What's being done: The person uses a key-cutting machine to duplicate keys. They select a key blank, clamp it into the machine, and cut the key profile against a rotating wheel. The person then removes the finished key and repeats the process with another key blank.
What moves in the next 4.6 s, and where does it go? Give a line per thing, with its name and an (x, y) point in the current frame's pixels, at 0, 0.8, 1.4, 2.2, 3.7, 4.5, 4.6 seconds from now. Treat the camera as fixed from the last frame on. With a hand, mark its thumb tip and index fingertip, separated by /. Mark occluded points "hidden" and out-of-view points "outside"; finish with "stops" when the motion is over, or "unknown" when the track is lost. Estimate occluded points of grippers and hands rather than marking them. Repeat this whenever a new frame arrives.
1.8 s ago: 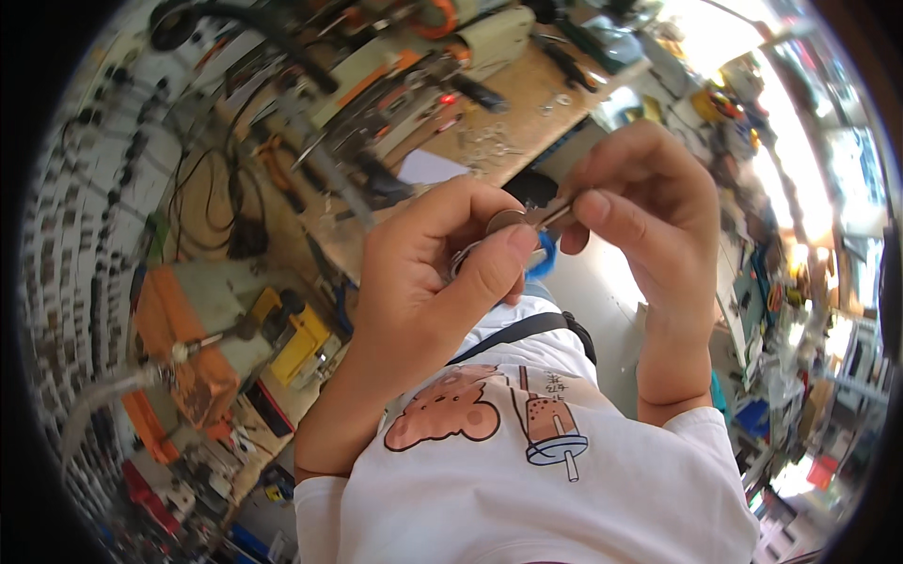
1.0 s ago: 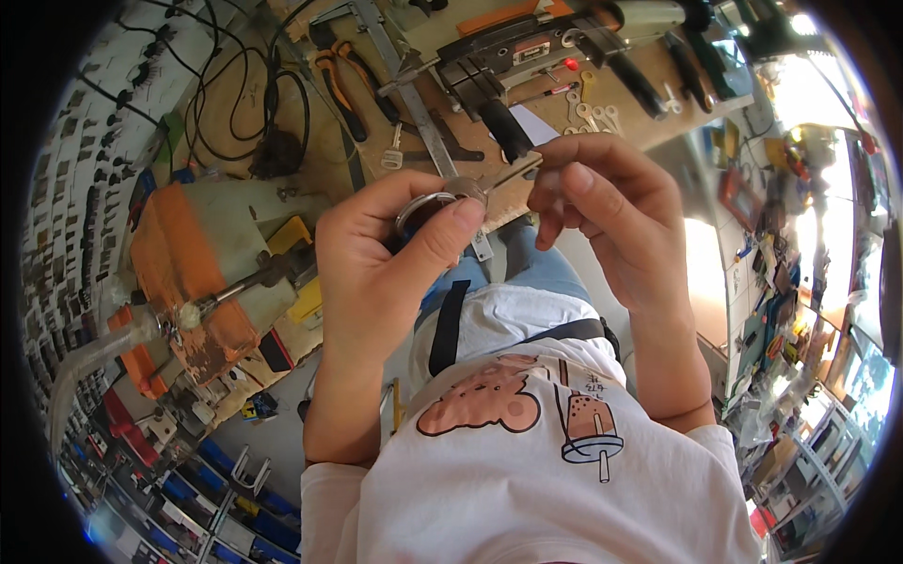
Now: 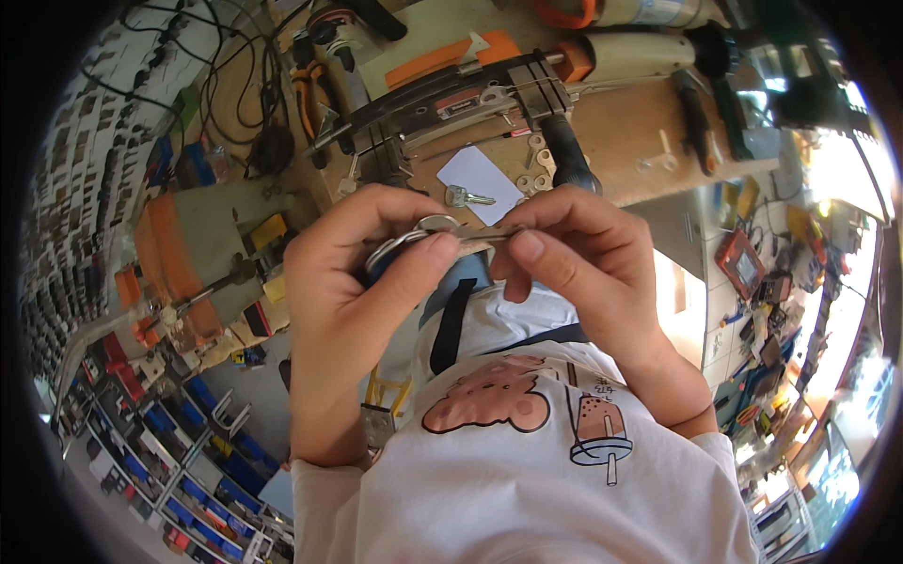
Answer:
key bunch with ring and blue strap: (435, 231) (398, 246) (358, 161) (353, 175) (356, 170) (365, 144) (365, 144)
black T-shaped clamp handle: (388, 172) (388, 172) (388, 172) (375, 223) (390, 231) (376, 205) (343, 174)
key machine sliding carriage with label plate: (460, 113) (460, 113) (460, 113) (460, 113) (460, 113) (451, 94) (441, 75)
left hand: (449, 243)/(439, 221) (357, 187)/(405, 214) (361, 163)/(369, 136) (362, 165)/(367, 142) (362, 168)/(351, 153) (406, 253)/(370, 213) (377, 223)/(326, 189)
right hand: (519, 247)/(500, 232) (438, 124)/(410, 102) (480, 277)/(485, 242) (421, 267)/(400, 233) (446, 225)/(430, 198) (722, 111)/(709, 87) (768, 79)/(760, 60)

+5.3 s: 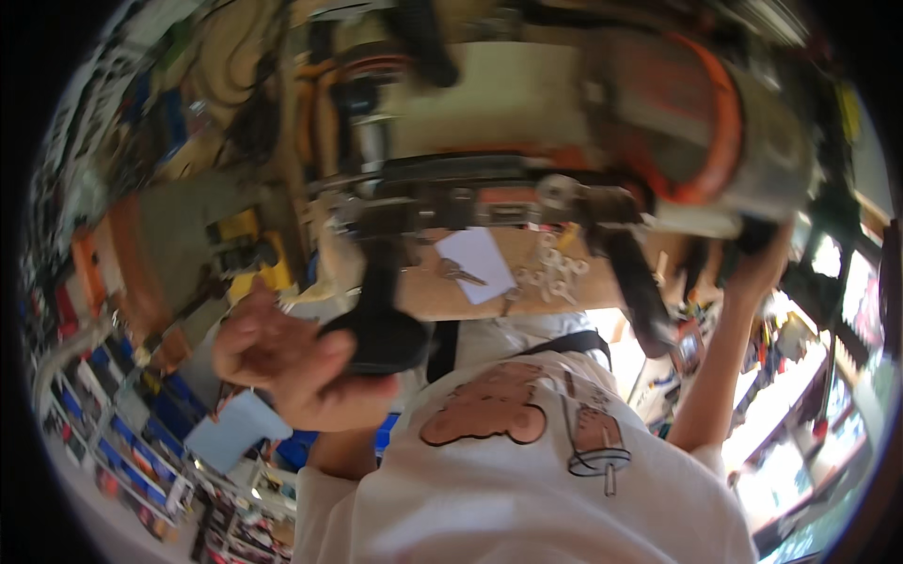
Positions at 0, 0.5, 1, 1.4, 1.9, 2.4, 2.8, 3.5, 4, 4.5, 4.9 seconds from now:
round-headed metal key blank: (559, 192) (559, 192) (559, 192) (559, 192) (559, 192) (582, 148) (581, 150) (579, 153) (573, 167) (571, 160) (571, 160)
black T-shaped clamp handle: (378, 331) (423, 311) (433, 283) (383, 247) (389, 232) (389, 232) (389, 232) (389, 232) (389, 232) (389, 232) (361, 238)
black T-shaped clamp handle: (642, 299) (642, 299) (642, 299) (642, 299) (642, 299) (706, 254) (675, 246) (683, 256) (682, 261) (706, 237) (706, 237)
key machine sliding carriage with label plate: (501, 209) (489, 202) (476, 177) (337, 152) (523, 163) (523, 163) (523, 163) (523, 163) (523, 163) (523, 163) (516, 192)
left hand: (369, 378)/(323, 341) (440, 378)/(353, 315) (412, 404)/(226, 252) (275, 236)/(139, 187) (469, 76)/(463, 78) (572, 173)/(551, 183) (589, 167)/(551, 185) (593, 171)/(553, 185) (573, 184)/(550, 191) (338, 159)/(324, 93) (340, 290)/(325, 192)
right hand: (769, 226)/(784, 201) (796, 265)/(790, 241) (782, 248)/(779, 220) (791, 244)/(775, 220) (775, 331)/(802, 262) (639, 164)/(677, 153) (732, 269)/(713, 205) (594, 265)/(718, 193) (640, 215)/(714, 223) (823, 237)/(811, 215) (757, 279)/(743, 267)

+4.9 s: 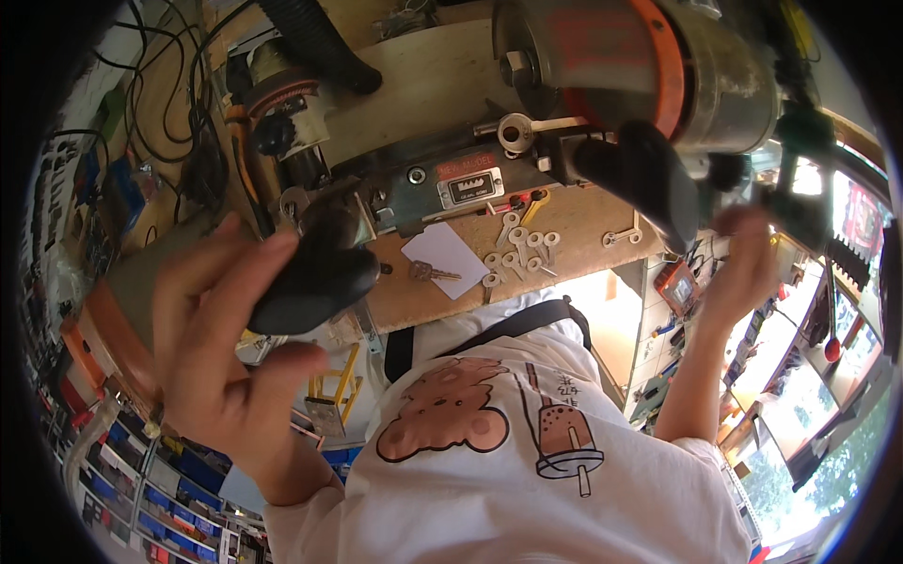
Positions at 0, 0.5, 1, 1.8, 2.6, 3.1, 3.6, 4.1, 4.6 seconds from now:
black T-shaped clamp handle: (317, 279) (349, 310) (336, 290) (288, 279) (236, 287) (239, 285) (241, 284) (245, 276) (232, 272)
key machine sliding carriage with label plate: (470, 186) (480, 193) (479, 189) (435, 180) (382, 185) (384, 186) (387, 186) (387, 185) (375, 182)
left hand: (312, 334)/(269, 242) (367, 363)/(301, 281) (353, 341)/(284, 251) (366, 332)/(43, 279) (364, 330)/(43, 255) unknown
right hand: (742, 219)/(725, 209) (506, 232)/(501, 210) (684, 275)/(684, 257) (767, 189)/(741, 151) (768, 176)/(746, 149) (757, 162)/(733, 149) (759, 176)/(732, 157) (754, 153)/(724, 155) (761, 174)/(734, 156)

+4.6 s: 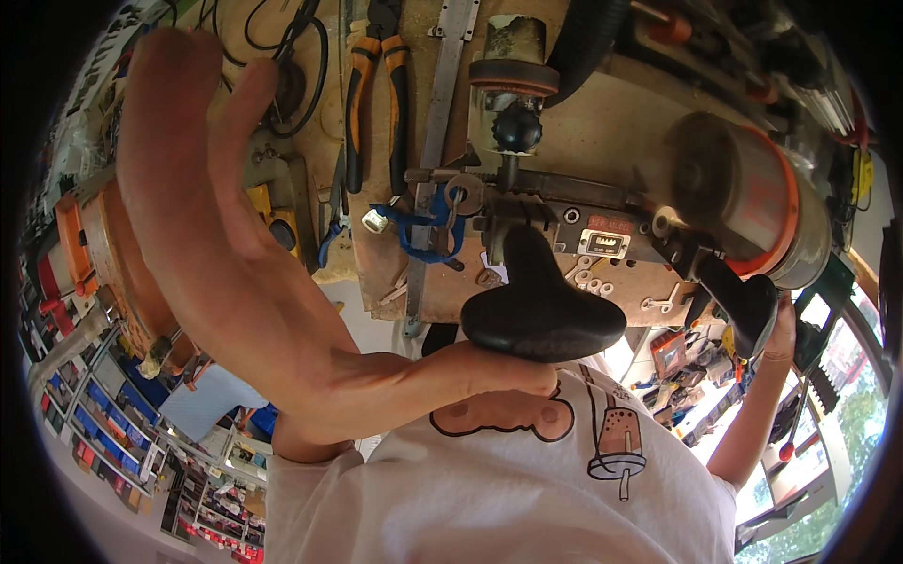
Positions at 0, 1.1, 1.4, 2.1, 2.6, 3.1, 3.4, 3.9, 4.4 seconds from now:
key machine sliding carriage with label plate: (604, 243) (624, 251) (618, 251) (616, 247) (619, 245) (620, 245) (644, 241) (631, 236) (613, 237)
left hand: (547, 363)/(101, 120) (532, 366)/(97, 149) (533, 367)/(105, 147) (533, 365)/(89, 149) (542, 376)/(81, 136) (552, 376)/(105, 133) (526, 366)/(148, 116) (527, 379)/(113, 136) (534, 382)/(102, 133)
right hand: (781, 291)/(765, 266) (785, 282)/(762, 260) (782, 282)/(763, 262) (790, 294)/(766, 260) (782, 280)/(757, 265) (783, 267)/(756, 267) (780, 266)/(751, 266) (785, 285)/(767, 264) (782, 269)/(762, 263)

